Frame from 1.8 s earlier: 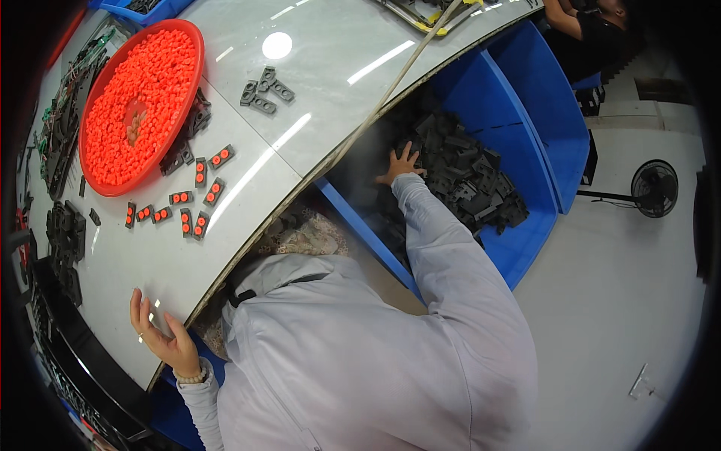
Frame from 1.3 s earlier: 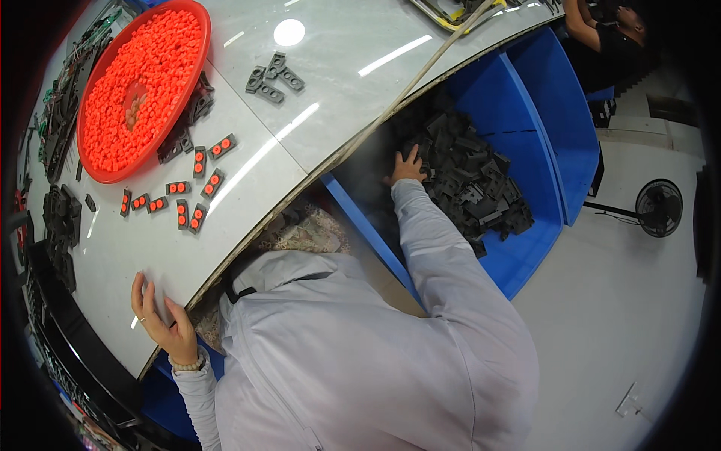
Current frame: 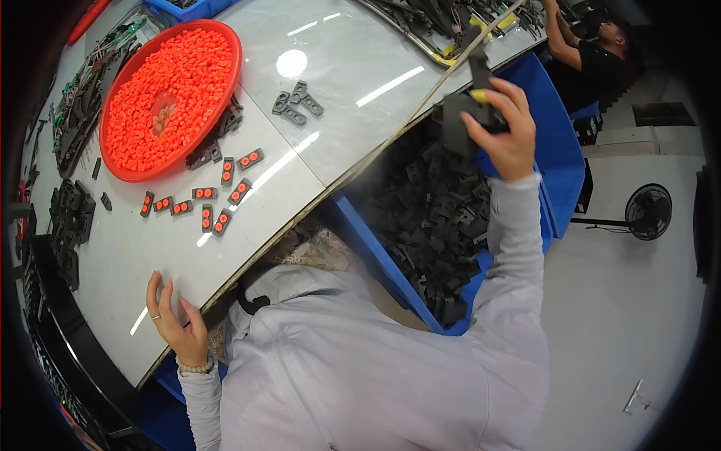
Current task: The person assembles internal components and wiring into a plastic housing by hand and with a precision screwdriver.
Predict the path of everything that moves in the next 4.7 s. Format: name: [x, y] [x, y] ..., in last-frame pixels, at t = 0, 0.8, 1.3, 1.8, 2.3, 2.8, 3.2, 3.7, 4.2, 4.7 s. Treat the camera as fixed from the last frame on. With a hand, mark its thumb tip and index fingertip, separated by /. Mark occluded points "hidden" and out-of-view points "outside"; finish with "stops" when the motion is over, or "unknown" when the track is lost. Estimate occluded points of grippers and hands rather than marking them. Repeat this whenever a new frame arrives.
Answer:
first bunch of dark grey plastic housings: [467, 113] [328, 54] stops
left hand: [176, 303]/[167, 280] [178, 307]/[165, 284] [171, 303]/[161, 280] [170, 304]/[161, 281] [172, 304]/[166, 280] [191, 316]/[184, 290] [205, 297]/[190, 278] [203, 289]/[188, 273] [202, 290]/[187, 274] [201, 287]/[186, 268]
right hand: [466, 118]/[477, 96] [376, 35]/[373, 13] [413, 215]/[417, 199] [437, 208]/[443, 196] [425, 210]/[452, 196] [436, 194]/[464, 192] [428, 167]/[444, 166] [418, 157]/[429, 158] [410, 159]/[414, 162] [405, 169]/[400, 175]

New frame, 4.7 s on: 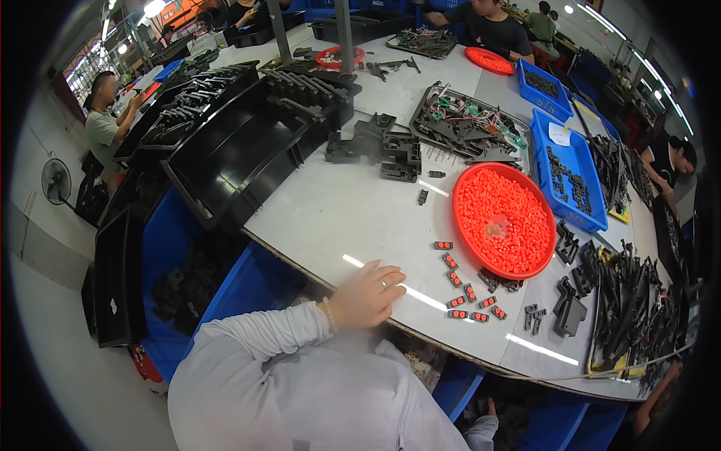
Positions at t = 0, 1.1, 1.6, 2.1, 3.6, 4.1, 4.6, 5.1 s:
second bunch of dark grey plastic housings: hidden [496, 417] [611, 338] [589, 254] hidden hidden hidden hidden
dark grey housing with round hole: [401, 147] [401, 147] [401, 147] [401, 147] [403, 183] [401, 177] [408, 180] [333, 141]
long grey plastic cover with wired circuit boards: hidden hidden hidden hidden hidden [447, 96] [450, 78] [477, 59]
left hand: [387, 304]/[402, 288] [382, 295]/[397, 288] [376, 302]/[389, 294] [354, 239]/[360, 220] [387, 175]/[404, 171] [377, 162]/[405, 166] [393, 169]/[411, 168] [315, 130]/[342, 120]
right hand: [490, 400]/[481, 400] [490, 425]/[505, 424] [596, 365]/[627, 348] [587, 265]/[603, 255] [504, 147]/[499, 134] [440, 90]/[455, 95] [452, 59]/[458, 69] [472, 21]/[461, 30]

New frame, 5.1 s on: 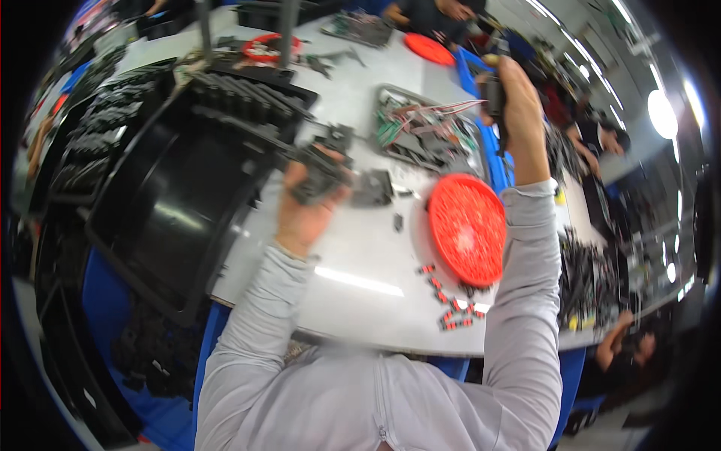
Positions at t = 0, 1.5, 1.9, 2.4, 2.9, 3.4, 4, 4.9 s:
dark grey housing with round hole: [319, 177] [363, 239] [375, 257] [382, 280] [364, 267] [375, 272] [394, 278] [427, 280]
long grey plastic cover with wired circuit boards: [496, 101] [404, 215] [389, 231] [376, 259] [359, 241] [365, 246] [381, 266] [396, 292]
small grey holder with two red buttons: [427, 269] [427, 269] [427, 269] [427, 269] [427, 269] [427, 279] [428, 292] [419, 285]
left hand: [297, 165]/[326, 148] [371, 264]/[368, 198] [384, 276]/[381, 219] [391, 295]/[389, 274] [376, 282]/[374, 239] [380, 286]/[381, 240] [399, 311]/[400, 240] [419, 327]/[415, 236]
right hand: [505, 63]/[482, 63] [406, 237]/[410, 223] [404, 252]/[402, 228] [398, 275]/[392, 254] [450, 272]/[446, 252] [430, 277]/[431, 273] [434, 299]/[438, 292] [428, 297]/[432, 293]

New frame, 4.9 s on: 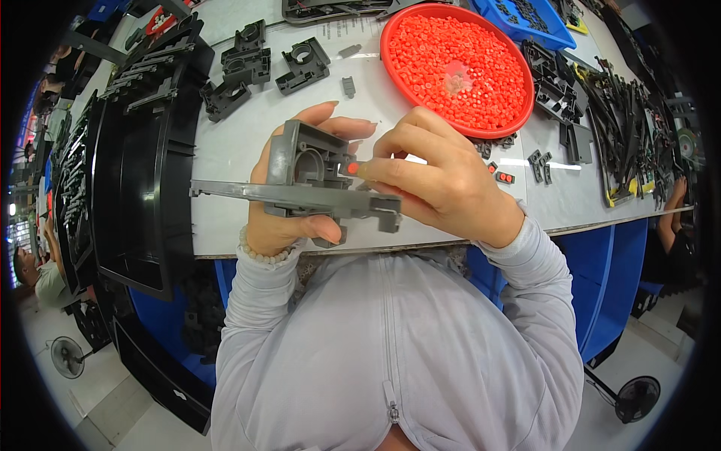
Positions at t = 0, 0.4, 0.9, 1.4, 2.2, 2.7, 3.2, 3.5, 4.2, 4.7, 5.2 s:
dark grey housing with round hole: [310, 171] [323, 171] [327, 164] [317, 160] [326, 175] [316, 168] [325, 171] [330, 173] [337, 171] [336, 171] [330, 166]
long grey plastic cover with wired circuit boards: [299, 198] [324, 196] [328, 182] [313, 173] [327, 203] [310, 187] [325, 194] [333, 198] [338, 192] [338, 190] [331, 179]
left hand: [341, 244]/[322, 102] [361, 238]/[341, 110] [366, 231]/[344, 117] [349, 224]/[335, 115] [360, 238]/[341, 124] [348, 230]/[331, 114] unknown
right hand: [383, 181]/[378, 174] [391, 181]/[390, 175] [389, 186]/[386, 178] [380, 189]/[366, 175] [386, 191]/[369, 180] [381, 188]/[369, 177] [384, 191]/[369, 174] [387, 198]/[362, 176] [385, 195]/[373, 184] [380, 195]/[366, 182] [388, 191]/[371, 181]

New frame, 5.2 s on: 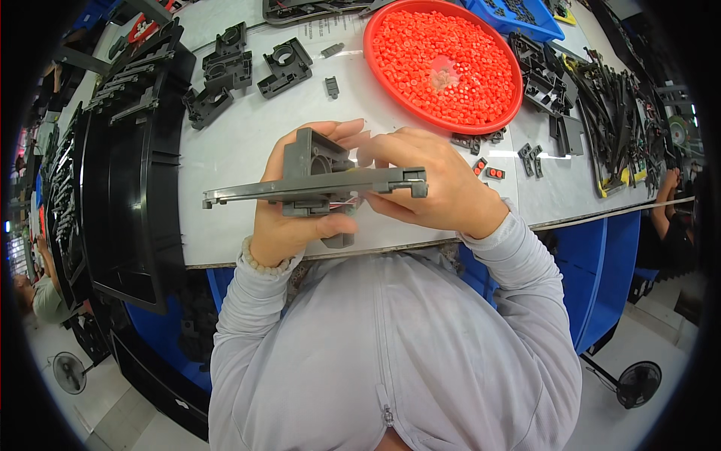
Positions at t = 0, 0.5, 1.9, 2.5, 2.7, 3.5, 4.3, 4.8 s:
dark grey housing with round hole: [314, 173] [315, 173] [281, 168] [281, 168] [283, 171] [295, 179] [300, 182] [304, 184]
long grey plastic cover with wired circuit boards: [315, 186] [317, 190] [251, 164] [256, 184] [257, 189] [264, 205] [262, 215] [261, 221]
left hand: [357, 234]/[328, 120] [358, 235]/[328, 121] [311, 174]/[293, 100] [306, 183]/[287, 107] [311, 184]/[290, 107] [315, 206]/[305, 111] unknown
right hand: [376, 193]/[358, 184] [371, 192]/[367, 186] [367, 226]/[362, 240] [363, 213]/[371, 181] [364, 215]/[369, 176] [357, 183]/[356, 161] stops

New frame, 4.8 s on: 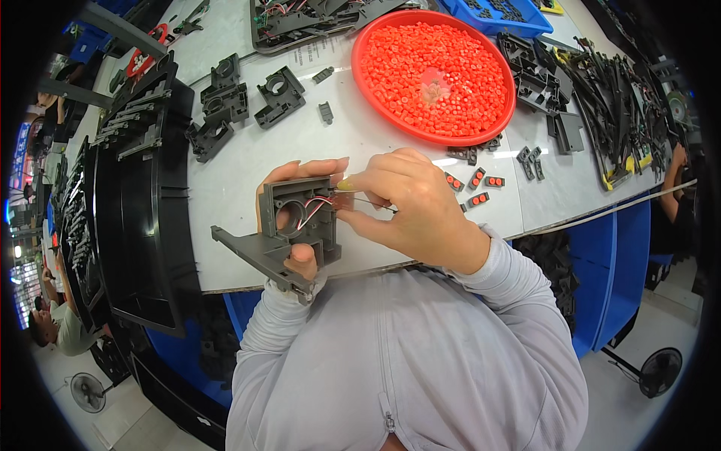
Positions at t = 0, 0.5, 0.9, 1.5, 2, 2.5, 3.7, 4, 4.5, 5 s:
dark grey housing with round hole: [300, 218] [303, 222] [298, 218] [300, 219] [301, 218] [300, 215] [303, 217] [304, 217] [308, 211] [313, 207]
long grey plastic cover with wired circuit boards: [264, 255] [274, 262] [254, 246] [270, 251] [270, 252] [269, 249] [269, 258] [272, 256] [283, 238] [289, 230]
left hand: [303, 263]/[293, 155] [318, 266]/[296, 158] [289, 248]/[295, 154] [313, 257]/[299, 155] [308, 254]/[299, 154] [310, 251]/[300, 151] [309, 264]/[292, 161] [312, 263]/[295, 160] [315, 241]/[306, 155] [326, 231]/[315, 153]

